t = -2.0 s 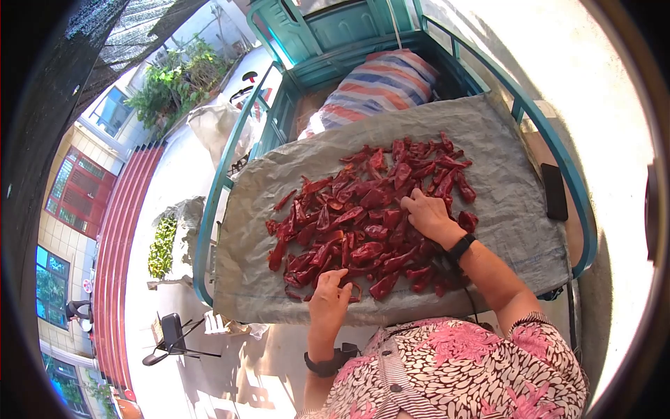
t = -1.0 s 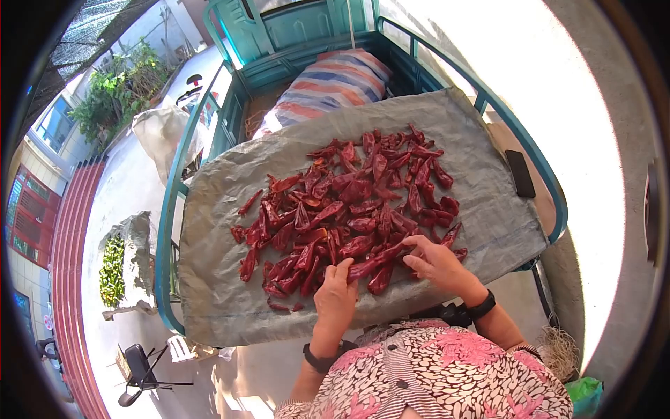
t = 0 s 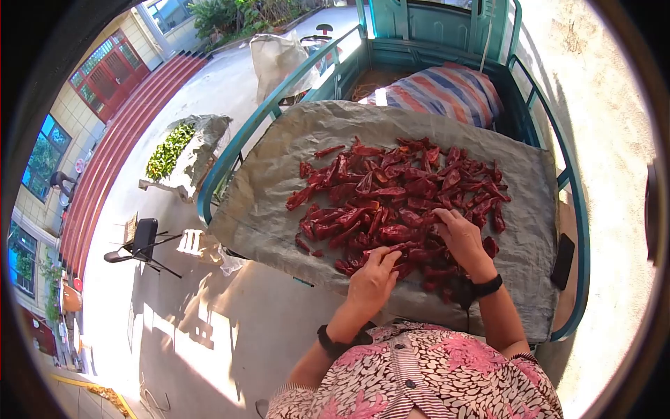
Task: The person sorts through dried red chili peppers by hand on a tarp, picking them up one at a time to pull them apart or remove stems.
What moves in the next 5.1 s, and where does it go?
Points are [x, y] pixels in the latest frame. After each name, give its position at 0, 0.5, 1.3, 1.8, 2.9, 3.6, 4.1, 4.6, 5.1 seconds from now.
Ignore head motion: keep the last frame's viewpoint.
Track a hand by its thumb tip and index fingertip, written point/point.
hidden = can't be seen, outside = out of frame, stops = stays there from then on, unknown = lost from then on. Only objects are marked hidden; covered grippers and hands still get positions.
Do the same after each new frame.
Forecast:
dried red chili pepper: [429, 221] [411, 274] hidden hidden hidden hidden hidden hidden hidden
dried red chili pepper: hidden hidden hidden hidden [475, 244] [437, 245] hidden hidden hidden
left hand: [396, 273]/[398, 250] [408, 284]/[408, 261] [326, 223]/[306, 206] [429, 258]/[423, 233] [416, 258]/[416, 242] [433, 264]/[434, 252] [416, 266]/[413, 245] [411, 265]/[414, 250] [432, 277]/[428, 261]
right hand: [438, 229]/[433, 215] [423, 274]/[421, 269] [469, 226]/[471, 209] [433, 249]/[433, 223] [487, 245]/[490, 239] [429, 270]/[429, 262] [434, 242]/[430, 245] [499, 241]/[506, 232] [477, 244]/[470, 237]

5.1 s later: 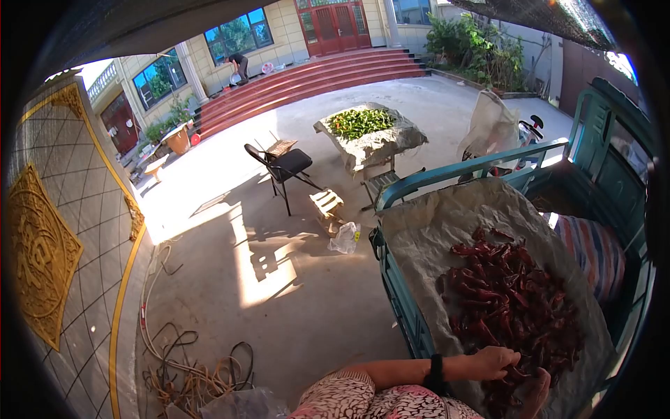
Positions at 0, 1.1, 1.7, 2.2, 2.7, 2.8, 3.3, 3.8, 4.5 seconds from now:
left hand: [501, 376]/[510, 363] [481, 364]/[494, 352] [477, 357]/[492, 348] [485, 366]/[498, 355] [487, 368]/[501, 355] [487, 367]/[502, 354] [489, 373]/[505, 355] [485, 362]/[501, 349] [488, 317]/[492, 313]
right hand: [542, 377]/[540, 370] [555, 370]/[557, 366] [542, 399]/[550, 394] [522, 363]/[521, 357] [516, 359]/[508, 362] [516, 360]/[508, 363] [526, 365]/[523, 360] [549, 393]/[549, 389] [548, 379]/[552, 376]

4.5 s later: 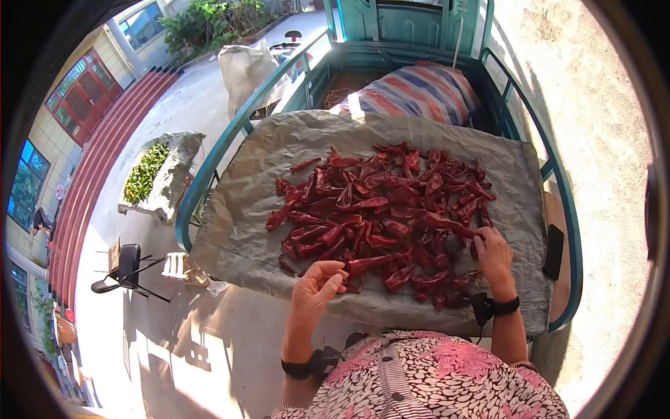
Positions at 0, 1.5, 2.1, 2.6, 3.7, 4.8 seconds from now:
dried red chili pepper: hidden [426, 248] [444, 265] [436, 263] hidden hidden
dried red chili pepper: hidden hidden hidden [478, 214] [481, 220] [442, 246]
left hand: [341, 276]/[342, 265] [410, 280]/[403, 252] [437, 271]/[434, 249] [425, 266]/[427, 255] [448, 256]/[450, 232] [440, 256]/[438, 235]
right hand: [477, 239]/[480, 232] [443, 258]/[448, 250] [497, 222]/[497, 214] [488, 200]/[487, 195] [486, 210]/[496, 205] [460, 238]/[459, 228]

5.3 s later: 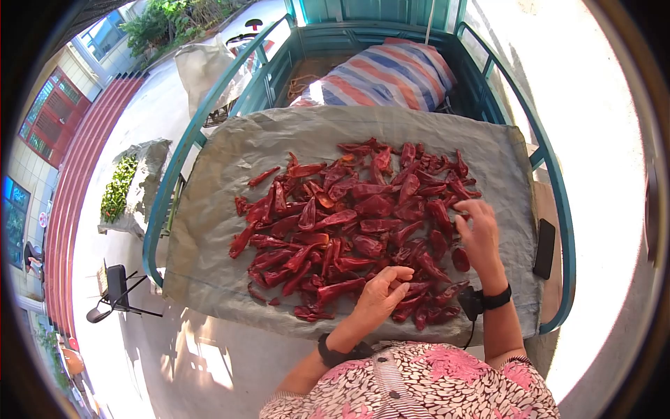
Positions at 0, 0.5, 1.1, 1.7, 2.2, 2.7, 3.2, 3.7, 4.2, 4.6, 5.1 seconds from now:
dried red chili pepper: hidden hidden hidden hidden hidden [412, 231] [380, 320] hidden hidden hidden hidden
dried red chili pepper: hidden hidden hidden hidden hidden hidden hidden hidden [375, 221] [366, 294] hidden
left hand: [408, 286]/[410, 271] [389, 284]/[392, 270] [376, 281]/[369, 261] [361, 303]/[361, 291] [360, 303]/[360, 290] [365, 305]/[356, 277] [387, 331]/[383, 301] [338, 301]/[335, 285] [333, 301]/[331, 286] [362, 304]/[360, 274] [310, 250]/[305, 236]
right hand: [461, 217]/[461, 207] [415, 197]/[411, 193] [401, 256]/[397, 246] [392, 209]/[379, 194] [384, 209]/[379, 202] [414, 218]/[410, 208] [394, 313]/[386, 314] [439, 261]/[445, 246] [388, 233]/[391, 224] [392, 286]/[388, 284] [474, 253]/[477, 240]

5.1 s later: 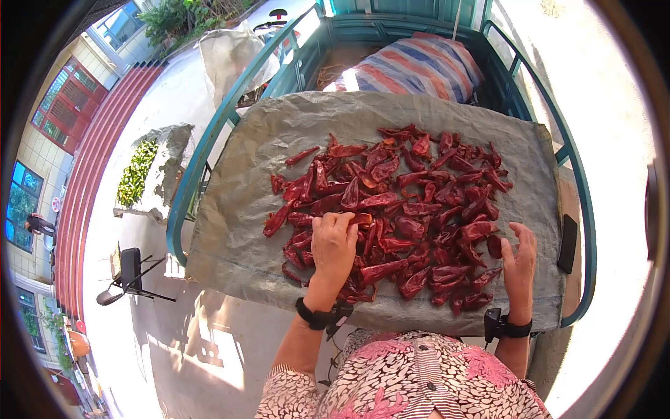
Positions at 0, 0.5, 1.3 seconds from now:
orange-red dried chili pepper: [358, 219] [378, 220] [435, 244]
left hand: [355, 228]/[352, 213] [367, 219]/[366, 212] [388, 239]/[385, 224]
right hand: [513, 236]/[516, 224] [468, 267]/[470, 249] [460, 242]/[455, 243]

